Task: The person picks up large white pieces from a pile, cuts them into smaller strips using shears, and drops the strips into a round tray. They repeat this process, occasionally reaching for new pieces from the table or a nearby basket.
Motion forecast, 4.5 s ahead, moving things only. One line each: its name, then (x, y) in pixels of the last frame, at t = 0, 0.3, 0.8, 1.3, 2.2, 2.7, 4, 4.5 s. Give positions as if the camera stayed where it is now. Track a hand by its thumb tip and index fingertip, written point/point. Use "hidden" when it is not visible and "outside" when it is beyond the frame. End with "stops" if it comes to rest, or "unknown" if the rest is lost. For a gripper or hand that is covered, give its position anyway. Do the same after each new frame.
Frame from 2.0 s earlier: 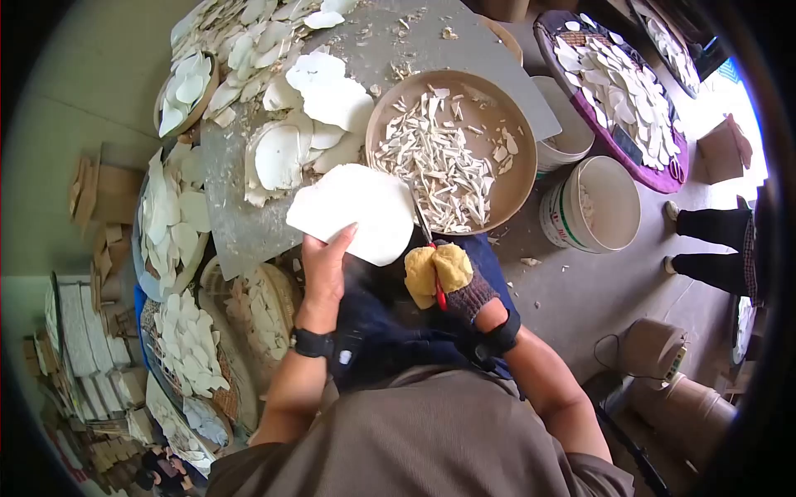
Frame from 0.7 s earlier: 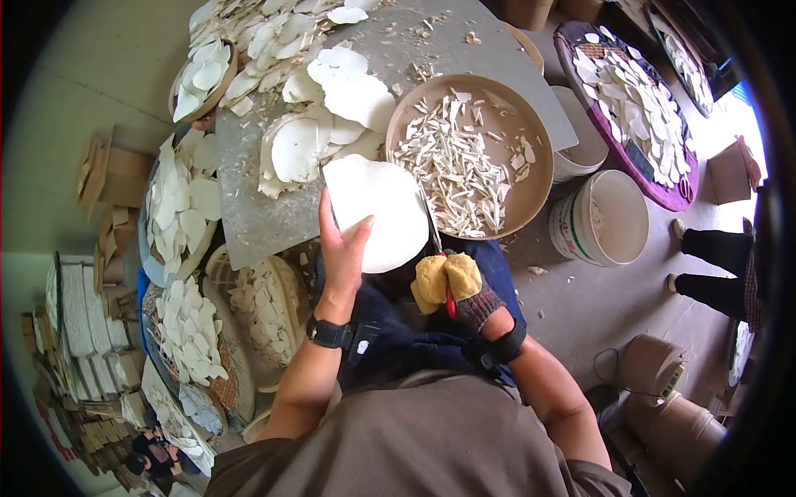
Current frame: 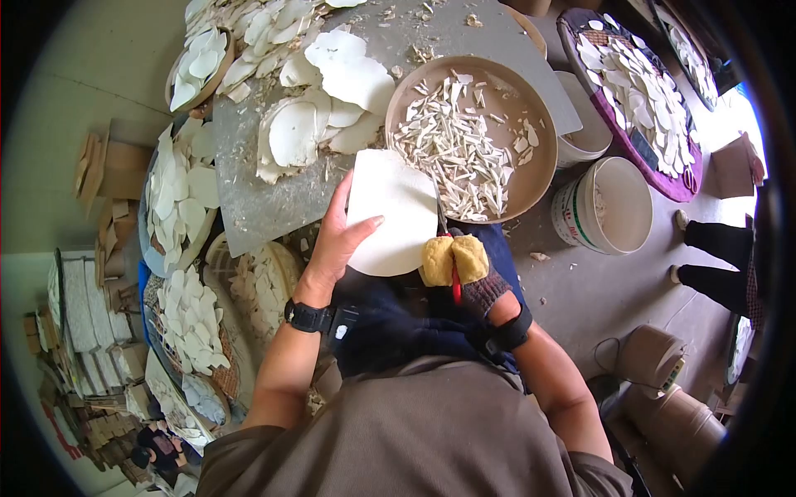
red shears with yellow padded handles: (446, 237) (451, 241) (454, 235) (447, 252) (467, 236) (461, 235) (442, 249) (434, 231)
large rounded white slice: (391, 215) (381, 200) (386, 196) (357, 174) (359, 165) (386, 221) (164, 190) (164, 190)
left hand: (382, 220)/(359, 171) (361, 223)/(342, 193) (361, 215)/(347, 177) (320, 187)/(324, 190) (335, 187)/(330, 168) (354, 229)/(352, 197) (132, 261)/(132, 253) (210, 227)/(213, 224)
right hand: (436, 268)/(433, 254) (445, 268)/(443, 257) (446, 268)/(446, 255) (473, 258)/(452, 257) (464, 247)/(454, 250) (463, 241)/(448, 242) (457, 248)/(440, 257) (419, 231)/(417, 237)

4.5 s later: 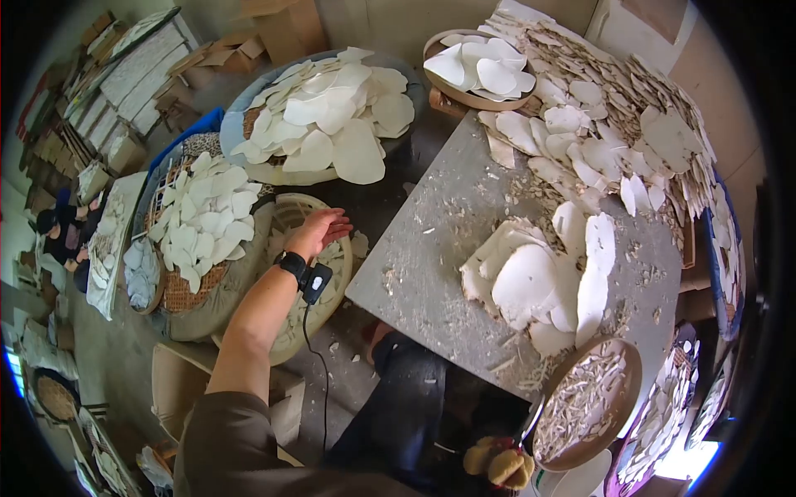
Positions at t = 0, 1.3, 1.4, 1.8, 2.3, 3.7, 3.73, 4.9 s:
red shears with yellow padded handles: (516, 447) hidden hidden (508, 443) (500, 471) (518, 459) (517, 457) (532, 465)
oblong lobed white slice: hidden (362, 182) (353, 196) (274, 60) hidden hidden hidden hidden
notched oval white slice: (527, 286) (527, 286) (527, 286) (527, 286) (527, 286) (522, 414) (522, 418) (534, 417)
left hand: (339, 214)/(342, 211) (338, 191)/(343, 186) (324, 195)/(334, 194) (324, 106)/(338, 109) (472, 331)/(477, 314) (509, 439)/(516, 411) (509, 441)/(516, 414) (530, 439)/(533, 396)
right hand: (508, 439)/(497, 435) (470, 373)/(467, 373) (467, 375)/(464, 374) (465, 407)/(463, 402) (485, 478)/(491, 465) (501, 468)/(498, 461) (500, 466)/(498, 459) (510, 477)/(517, 468)

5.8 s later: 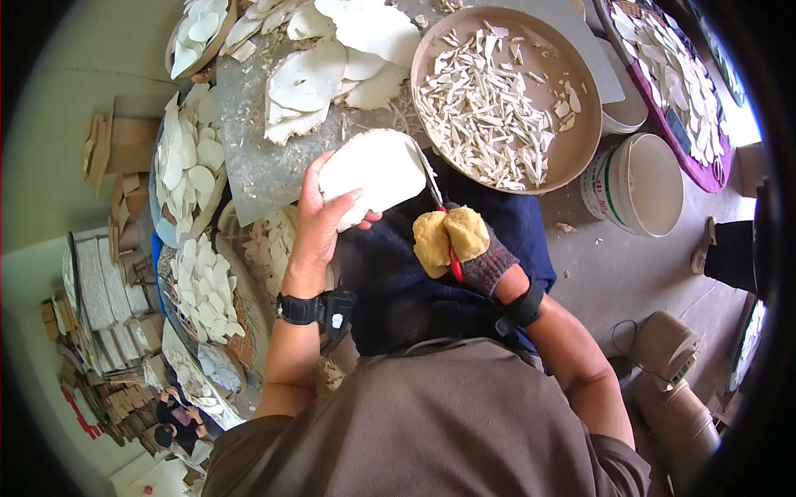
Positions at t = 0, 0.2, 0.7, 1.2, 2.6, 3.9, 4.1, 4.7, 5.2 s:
red shears with yellow padded handles: (443, 210) (442, 207) (443, 206) (454, 198) (440, 201) (446, 200) (447, 205) (453, 197) (444, 202)
notched oval white slice: (372, 174) (374, 181) (375, 176) (380, 166) (374, 161) (390, 178) (390, 181) (388, 168) (380, 160)
left hand: (359, 192)/(336, 154) (359, 197)/(339, 157) (357, 191)/(347, 145) (359, 184)/(333, 154) (377, 175)/(327, 156) (389, 191)/(354, 140) (386, 195)/(360, 143) (371, 180)/(342, 143) (365, 166)/(345, 132)
right hand: (435, 245)/(429, 233) (435, 243)/(431, 232) (438, 228)/(428, 225) (442, 219)/(436, 212) (430, 242)/(425, 222) (438, 233)/(436, 221) (438, 237)/(433, 225) (442, 224)/(439, 216) (443, 232)/(434, 218)

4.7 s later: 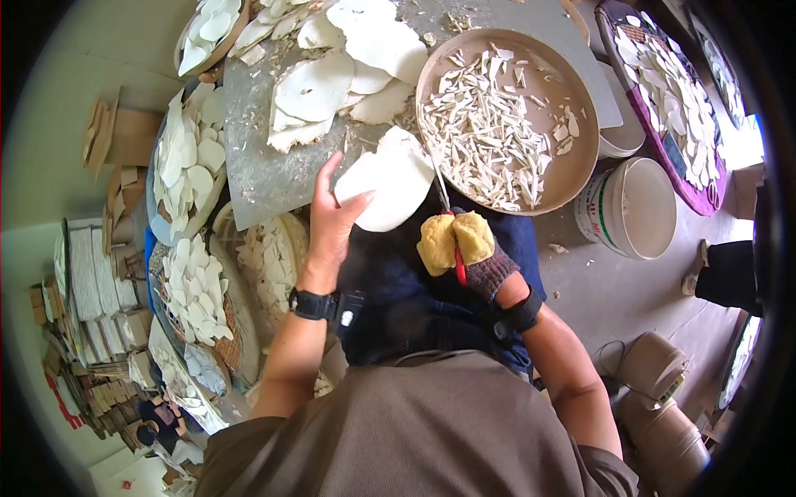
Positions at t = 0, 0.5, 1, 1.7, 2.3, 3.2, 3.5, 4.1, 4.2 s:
red shears with yellow padded handles: (450, 215) (441, 219) (450, 213) (407, 196) (431, 199) (449, 279) (472, 253) (460, 250) (458, 255)
notched oval white slice: (388, 183) (381, 174) (394, 154) (353, 142) (327, 152) hidden hidden hidden hidden
small white offcut: hidden hidden hidden hidden (388, 109) (383, 102) (292, 237) hidden hidden
left hand: (372, 194)/(345, 156) (366, 180)/(349, 145) (379, 152)/(370, 118) (353, 168)/(364, 164) (317, 159)/(307, 147) (390, 109)/(377, 105) (303, 235)/(305, 224) (267, 374)/(274, 366) (250, 325)/(249, 315)
right hand: (437, 241)/(435, 233) (439, 248)/(430, 234) (444, 243)/(440, 234) (400, 231)/(391, 215) (423, 223)/(423, 215) (442, 286)/(430, 281) (477, 257)/(460, 255) (468, 258)/(451, 260) (462, 261)/(447, 262)

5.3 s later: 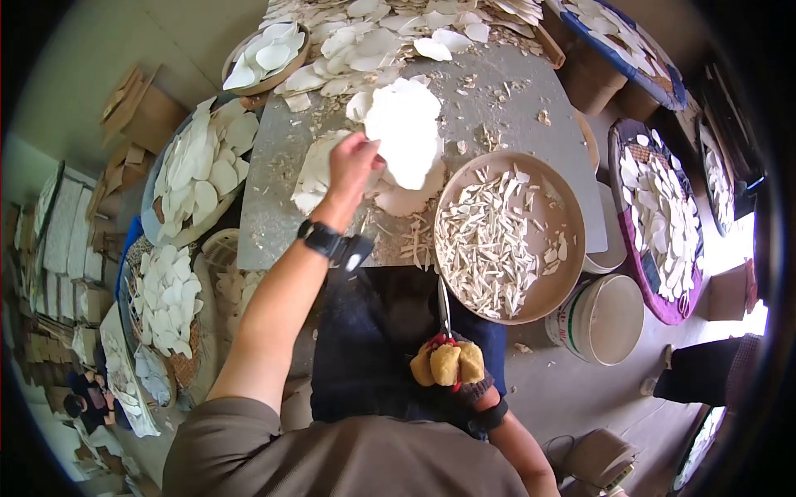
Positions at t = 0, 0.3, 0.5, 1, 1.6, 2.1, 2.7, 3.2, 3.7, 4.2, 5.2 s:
red shears with yellow padded handles: (448, 339) (446, 343) (448, 334) (464, 320) (466, 326) (461, 326) (456, 326) (455, 322) (446, 324) (438, 322) (454, 320)
large angular white slice: (405, 137) (360, 185) (362, 224) (426, 257) (428, 258) (425, 260) (421, 266) (418, 283) (403, 292) (388, 307) (405, 239)
left hand: (379, 142)/(381, 142) (326, 197)/(331, 190) (320, 229)/(328, 229) (410, 281)/(379, 245) (418, 273)/(395, 236) (414, 268)/(406, 229) (412, 271)/(411, 233) (410, 286)/(412, 249) (395, 294)/(401, 258) (380, 306)/(392, 271) (398, 257)/(372, 216)
right hand: (441, 350)/(434, 343) (436, 360)/(432, 348) (440, 348)/(433, 331) (435, 347)/(434, 330) (454, 341)/(449, 333) (450, 343)/(443, 336) (445, 346)/(439, 332) (440, 341)/(436, 331) (430, 346)/(426, 334) (423, 347)/(424, 334) (439, 346)/(438, 336)

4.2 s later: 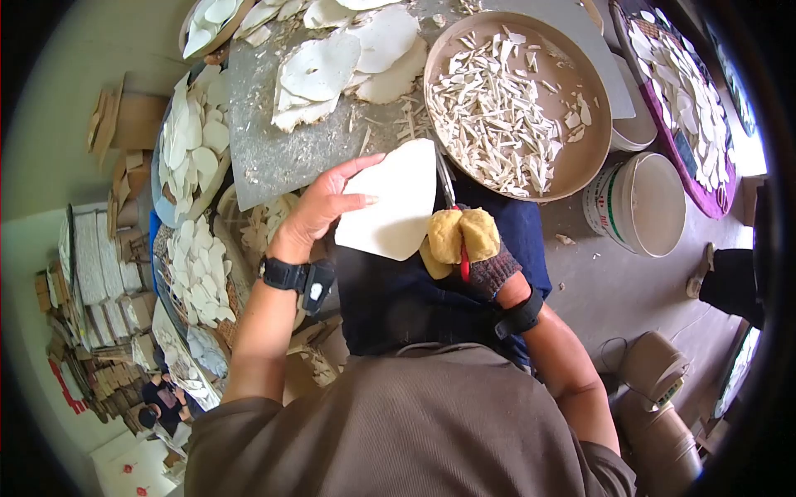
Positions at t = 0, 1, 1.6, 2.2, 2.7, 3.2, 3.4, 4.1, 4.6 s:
red shears with yellow padded handles: (454, 210) (470, 202) (478, 205) (472, 206) (471, 210) (464, 196) (466, 197) (467, 208) (457, 219)
large angular white slice: (391, 201) (391, 118) (415, 117) (408, 135) (405, 144) (406, 148) (414, 163) (406, 162) (366, 145)
left hand: (377, 201)/(385, 160) (382, 139)/(342, 103) (404, 129)/(375, 79) (384, 134)/(390, 135) (383, 148)/(389, 148) (394, 158)/(382, 132) (401, 175)/(389, 144) (405, 173)/(376, 127) (354, 163)/(361, 141)
right hand: (442, 242)/(440, 226) (458, 237)/(455, 224) (466, 233)/(461, 222) (484, 224)/(465, 218) (462, 240)/(454, 229) (447, 226)/(446, 211) (448, 230)/(446, 214) (455, 238)/(447, 225) (456, 238)/(447, 238)

